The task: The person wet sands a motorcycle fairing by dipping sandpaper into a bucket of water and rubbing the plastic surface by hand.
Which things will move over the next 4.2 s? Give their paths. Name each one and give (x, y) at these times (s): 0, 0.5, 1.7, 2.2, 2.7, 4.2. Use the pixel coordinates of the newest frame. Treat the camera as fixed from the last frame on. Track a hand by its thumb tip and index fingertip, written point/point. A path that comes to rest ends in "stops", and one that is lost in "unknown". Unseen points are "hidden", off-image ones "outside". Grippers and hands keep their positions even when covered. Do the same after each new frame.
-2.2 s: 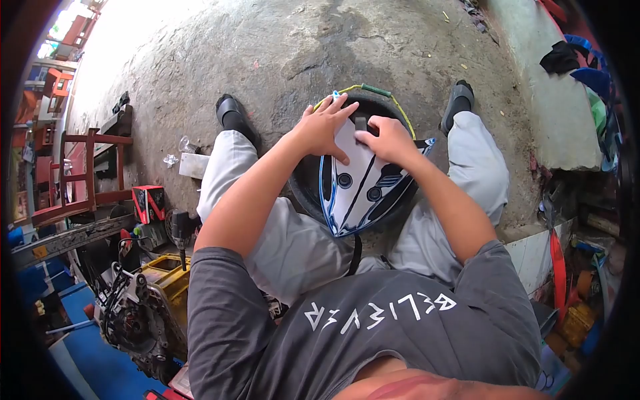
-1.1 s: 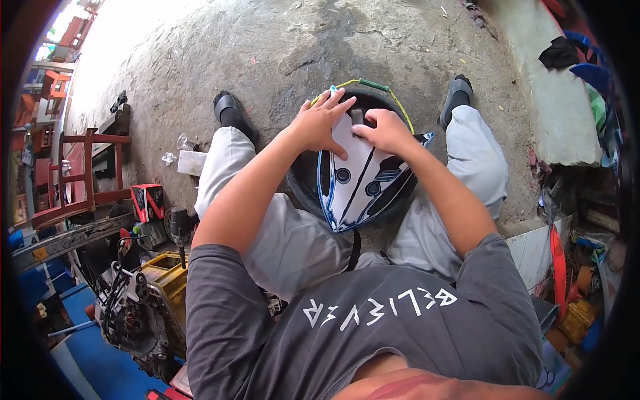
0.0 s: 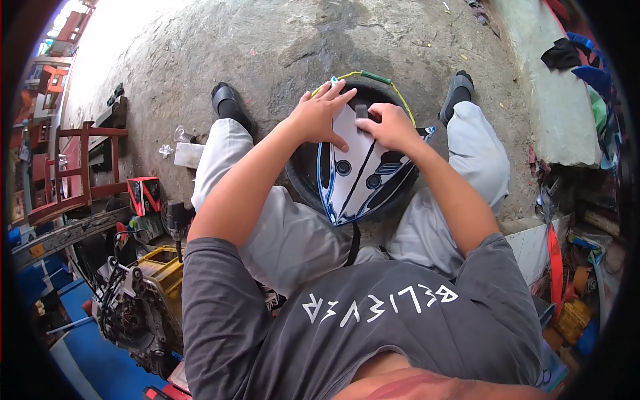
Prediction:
small dark gray sandpaper piece: (361, 112) (364, 112) (373, 137) (380, 135) (370, 136) (369, 130)
right hand: (357, 122)/(372, 123) (358, 123)/(373, 119) (373, 131)/(364, 140) (372, 141)/(385, 128) (365, 147)/(387, 123) (361, 138)/(385, 118)

